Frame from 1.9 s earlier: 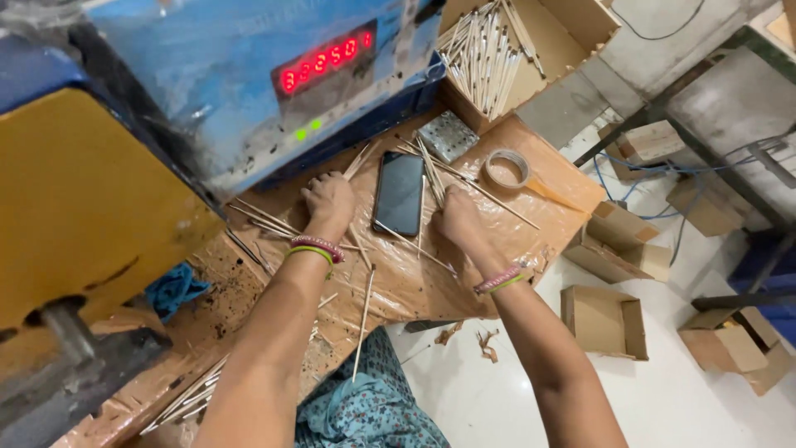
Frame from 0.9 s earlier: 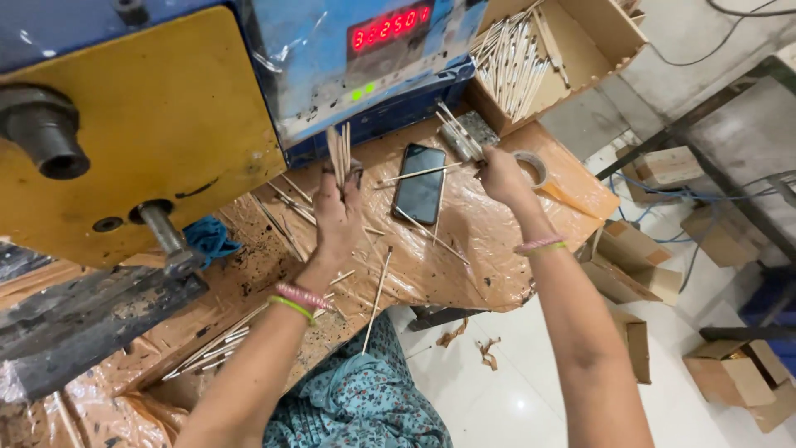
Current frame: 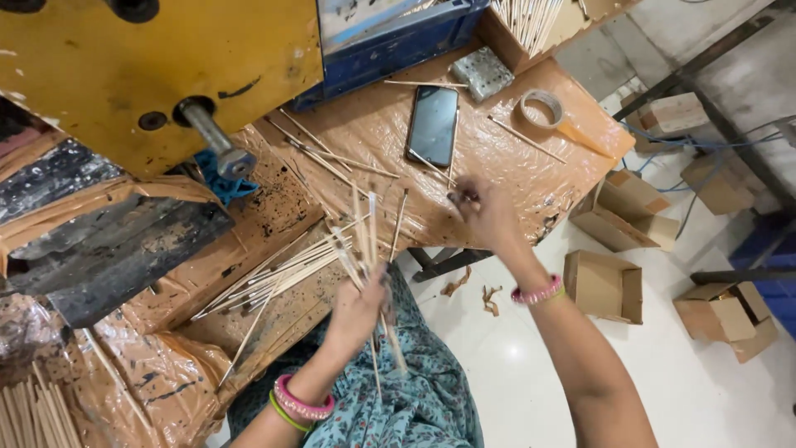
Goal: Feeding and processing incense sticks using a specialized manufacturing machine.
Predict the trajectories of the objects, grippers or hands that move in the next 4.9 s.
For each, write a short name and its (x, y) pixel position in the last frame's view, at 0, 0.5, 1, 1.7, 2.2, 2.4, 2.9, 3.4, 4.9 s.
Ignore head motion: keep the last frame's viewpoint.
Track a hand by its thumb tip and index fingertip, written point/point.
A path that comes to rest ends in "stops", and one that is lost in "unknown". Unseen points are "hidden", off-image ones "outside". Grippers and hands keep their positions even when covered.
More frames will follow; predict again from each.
bundle of wooden-handled brushes: (366, 255) (399, 227) (376, 255) (188, 358) (256, 406) (205, 424) outside (170, 425) outside
handful of thin wooden brushes: (326, 154) (326, 154) (326, 154) (345, 164) (358, 170) (356, 219) hidden hidden hidden
single wooden-handled brush: (246, 339) (246, 339) (246, 339) (246, 339) (246, 339) (246, 339) (246, 339) (250, 356) (300, 374)
left hand: (383, 274)/(390, 295) (398, 251)/(379, 246) (387, 289)/(394, 289) (228, 367)/(230, 364) (284, 403)/(288, 408) (255, 408)/(255, 406) outside/(199, 439) (218, 407)/(217, 392) (230, 442)/(238, 427)
right hand: (458, 197)/(458, 185) (445, 161)/(466, 145) (395, 167)/(388, 153) (396, 75)/(393, 57) (398, 151)/(393, 131) (383, 207)/(385, 201) (269, 321)/(240, 326) (275, 327)/(243, 335) (345, 328)/(332, 326)

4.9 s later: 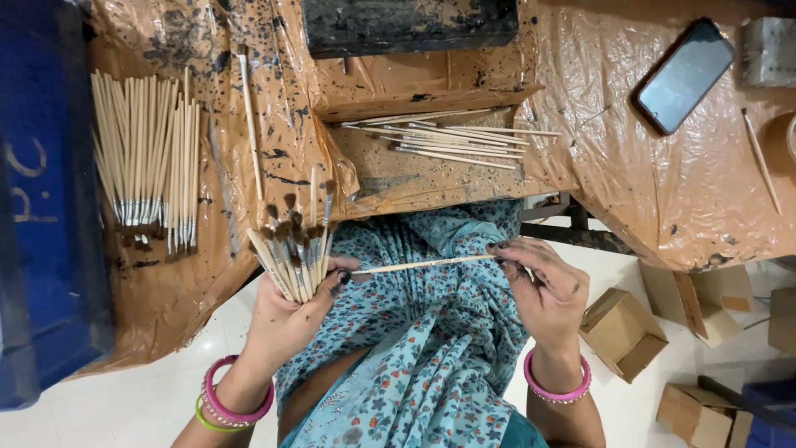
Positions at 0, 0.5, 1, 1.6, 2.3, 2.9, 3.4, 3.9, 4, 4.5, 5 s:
bundle of wooden-handled brushes: (296, 259) (303, 250) (348, 246) (349, 240) (388, 258) (413, 282) (419, 288) (411, 283) (411, 278) (376, 246) (373, 238)
single wooden-handled brush: (420, 264) (454, 144) hidden hidden hidden hidden hidden hidden hidden hidden hidden
left hand: (337, 277)/(352, 270) (332, 268)/(337, 257) (373, 271)/(384, 249) (375, 272)/(389, 244) (395, 281)/(407, 256) (412, 315)/(434, 295) (412, 321)/(433, 311) (410, 315)/(433, 296) (409, 309)/(431, 290) (386, 277)/(401, 249) (393, 273)/(411, 260)
right hand: (506, 260)/(504, 250) (523, 150)/(521, 134) (436, 244)/(435, 215) (523, 277)/(508, 274) (403, 256)/(395, 231) (432, 269)/(398, 244) (433, 270)/(408, 267) (420, 289)/(406, 272) (425, 278)/(408, 265) (550, 252)/(534, 239) (406, 346)/(405, 311)

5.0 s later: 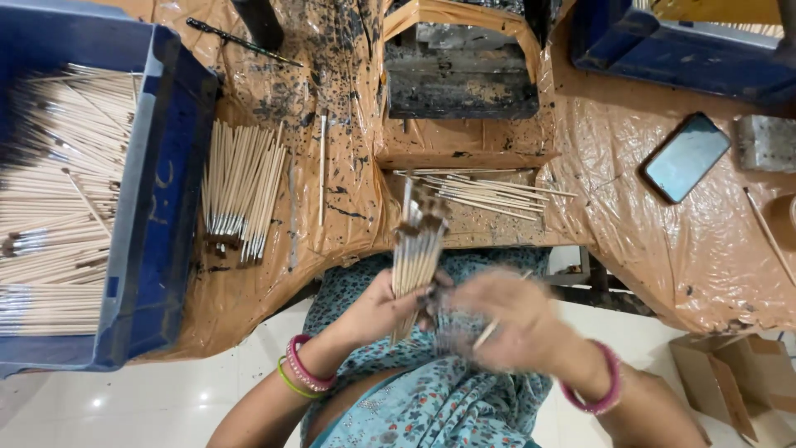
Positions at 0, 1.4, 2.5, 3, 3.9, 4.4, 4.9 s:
bundle of wooden-handled brushes: (414, 261) (419, 296) (411, 289) (420, 287) (338, 192) (425, 279) (440, 294)
left hand: (430, 290)/(445, 281) (421, 320)/(442, 305) (420, 313)/(435, 306) (423, 312)/(441, 295) (357, 212)/(364, 200) (431, 318)/(448, 287) (447, 337)/(464, 306)
right hand: (443, 340)/(444, 304) (459, 255)/(435, 220) (457, 262)/(445, 232) (470, 241)/(458, 233) (419, 280)/(396, 257) (442, 281)/(433, 270) (460, 296)/(454, 281)

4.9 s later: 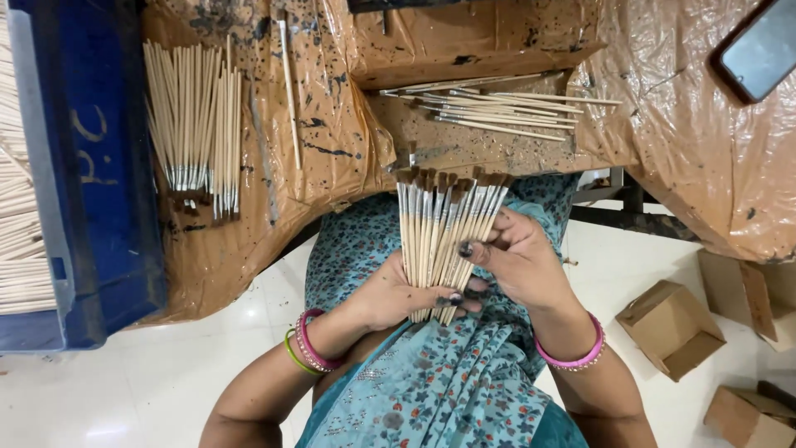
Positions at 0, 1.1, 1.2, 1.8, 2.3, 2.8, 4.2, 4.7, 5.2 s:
left hand: (451, 292)/(472, 255) outside (666, 10)/outside outside (740, 26)/(753, 13) (777, 13)/outside (692, 94)/(750, 36) unknown
right hand: (468, 246)/(461, 226) outside outside outside outside outside outside outside outside

